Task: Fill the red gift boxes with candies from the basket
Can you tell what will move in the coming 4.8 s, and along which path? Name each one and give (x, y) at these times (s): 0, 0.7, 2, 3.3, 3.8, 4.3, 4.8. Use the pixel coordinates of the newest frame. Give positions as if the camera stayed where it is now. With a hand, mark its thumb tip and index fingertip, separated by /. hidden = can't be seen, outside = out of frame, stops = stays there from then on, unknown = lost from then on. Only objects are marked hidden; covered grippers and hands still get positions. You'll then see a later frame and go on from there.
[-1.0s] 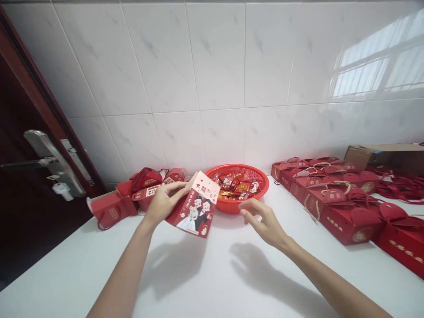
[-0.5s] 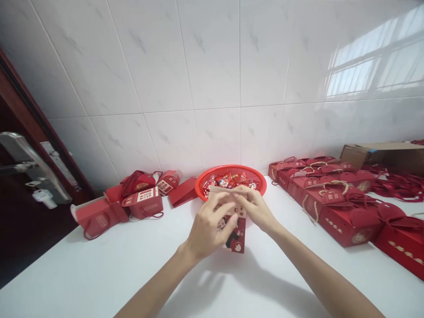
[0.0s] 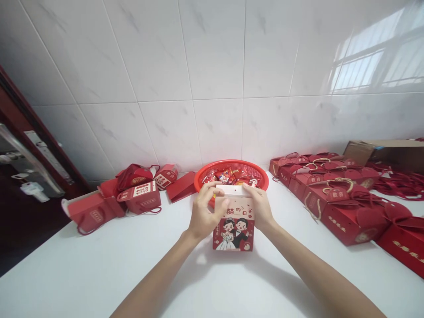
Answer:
bride-and-groom print gift box: (233, 221) (233, 242) stops
left hand: (226, 198)/(223, 199) (227, 210)/(224, 215) (236, 203)/(238, 199) (239, 170)/(235, 169) (237, 169)/(234, 170) (236, 166)/(233, 171) (240, 174)/(237, 172)
right hand: (241, 184)/(241, 194) (236, 205)/(238, 211) (243, 171)/(241, 171) (240, 164)/(239, 170) (239, 176)/(239, 171) (239, 176)/(240, 172) (242, 171)/(244, 169)

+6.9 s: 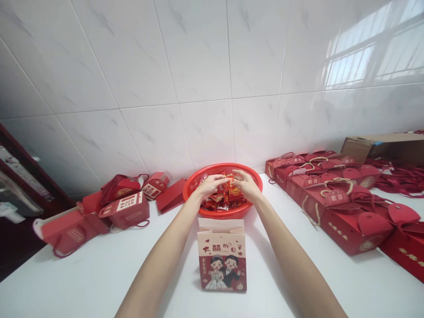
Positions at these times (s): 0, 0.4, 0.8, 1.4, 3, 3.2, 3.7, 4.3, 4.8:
bunch of gold and red candy packets: (233, 186) (231, 185) (230, 187) (234, 184) (231, 176) stops
left hand: (232, 181)/(230, 181) (229, 181)/(229, 178) (229, 180)/(232, 172) (221, 183)/(225, 183) (216, 174)/(215, 183) (208, 193)/(211, 189) (204, 198)/(212, 189) (209, 201)/(210, 199) (211, 187)/(214, 188)
right hand: (232, 183)/(230, 171) (227, 183)/(228, 177) (224, 179)/(225, 178) (235, 175)/(236, 175) (237, 174)/(239, 173) stops

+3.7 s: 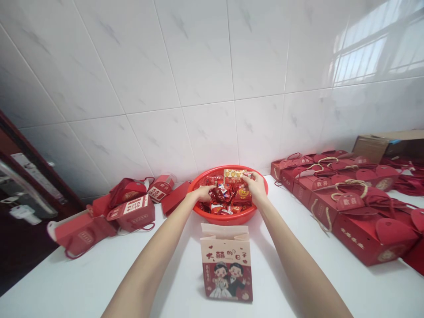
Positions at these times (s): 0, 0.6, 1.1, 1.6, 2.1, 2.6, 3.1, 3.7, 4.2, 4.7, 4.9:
bride-and-groom print gift box: (227, 265) (227, 265) (227, 265) (227, 265) (227, 265) (227, 265) (227, 265) (227, 265) (235, 271) stops
bunch of gold and red candy packets: (234, 178) (233, 178) (233, 178) (233, 177) (234, 177) (232, 177) (207, 184) (218, 190) (225, 208) (228, 221) (227, 228)
left hand: (208, 201)/(217, 191) (213, 204)/(215, 202) (215, 189)/(219, 191) (225, 207)/(225, 204) (221, 177)/(219, 187) (207, 186)/(210, 184) (206, 196)/(198, 175) (209, 222)/(210, 210) (227, 248)/(231, 235) (227, 269)/(234, 230) (227, 271)/(238, 231)
right hand: (242, 176)/(245, 176) (242, 176)/(244, 175) (241, 176)/(244, 175) (242, 176)/(244, 175) (242, 174)/(245, 175) (238, 173)/(243, 175) (217, 176)/(220, 180) (229, 180)/(231, 177) (231, 197)/(236, 195) (234, 210)/(235, 212) (235, 215)/(230, 220)

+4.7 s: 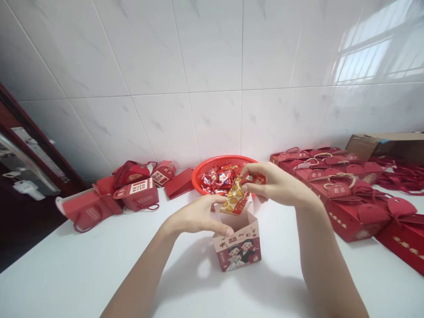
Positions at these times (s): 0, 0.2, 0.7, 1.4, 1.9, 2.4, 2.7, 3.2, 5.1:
bride-and-groom print gift box: (237, 240) (236, 241) (237, 241) (237, 241) (241, 236) (247, 234) (249, 231) (255, 236) (399, 183)
bunch of gold and red candy packets: (238, 196) (236, 203) (238, 211) hidden hidden hidden hidden hidden hidden
left hand: (235, 235)/(239, 207) (236, 236)/(243, 208) (235, 235)/(240, 207) (234, 231)/(241, 206) (238, 210)/(250, 198) (234, 209)/(234, 194) (234, 210)/(235, 205) (239, 214)/(240, 211) (246, 248)/(254, 249)
right hand: (243, 187)/(244, 189) (244, 192)/(239, 196) (239, 212)/(226, 206) (246, 195)/(237, 190) (252, 229)/(243, 204) (260, 215)/(251, 208) (270, 201)/(256, 208) (267, 209)/(261, 204) unknown

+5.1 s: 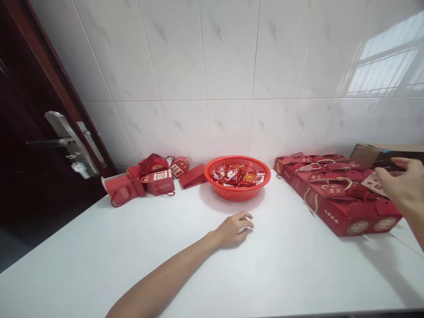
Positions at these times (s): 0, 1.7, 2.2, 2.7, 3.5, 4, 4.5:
open red gift box with cord handles: (121, 189) hidden (183, 159) (242, 207) (234, 214) (230, 224) (228, 223)

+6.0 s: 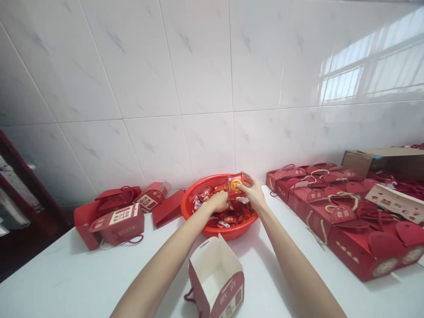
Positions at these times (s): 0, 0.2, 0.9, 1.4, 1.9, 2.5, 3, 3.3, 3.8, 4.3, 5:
left hand: (229, 204)/(234, 201) (221, 192)/(227, 190) (213, 185)/(217, 178) (226, 207)/(230, 205) (221, 200)/(224, 191) (215, 186)/(217, 181) (229, 188)/(229, 188) (222, 187)/(230, 187) (223, 211)/(231, 209) (224, 225)/(230, 221) (225, 203)/(226, 201)
right hand: (236, 184)/(238, 172) (240, 182)/(242, 175) (244, 180)/(246, 179) (243, 181)/(244, 178) (244, 182)/(244, 179) (241, 183)/(241, 182) (231, 194)/(235, 187) (237, 188)/(239, 183) (241, 183)/(243, 180) stops

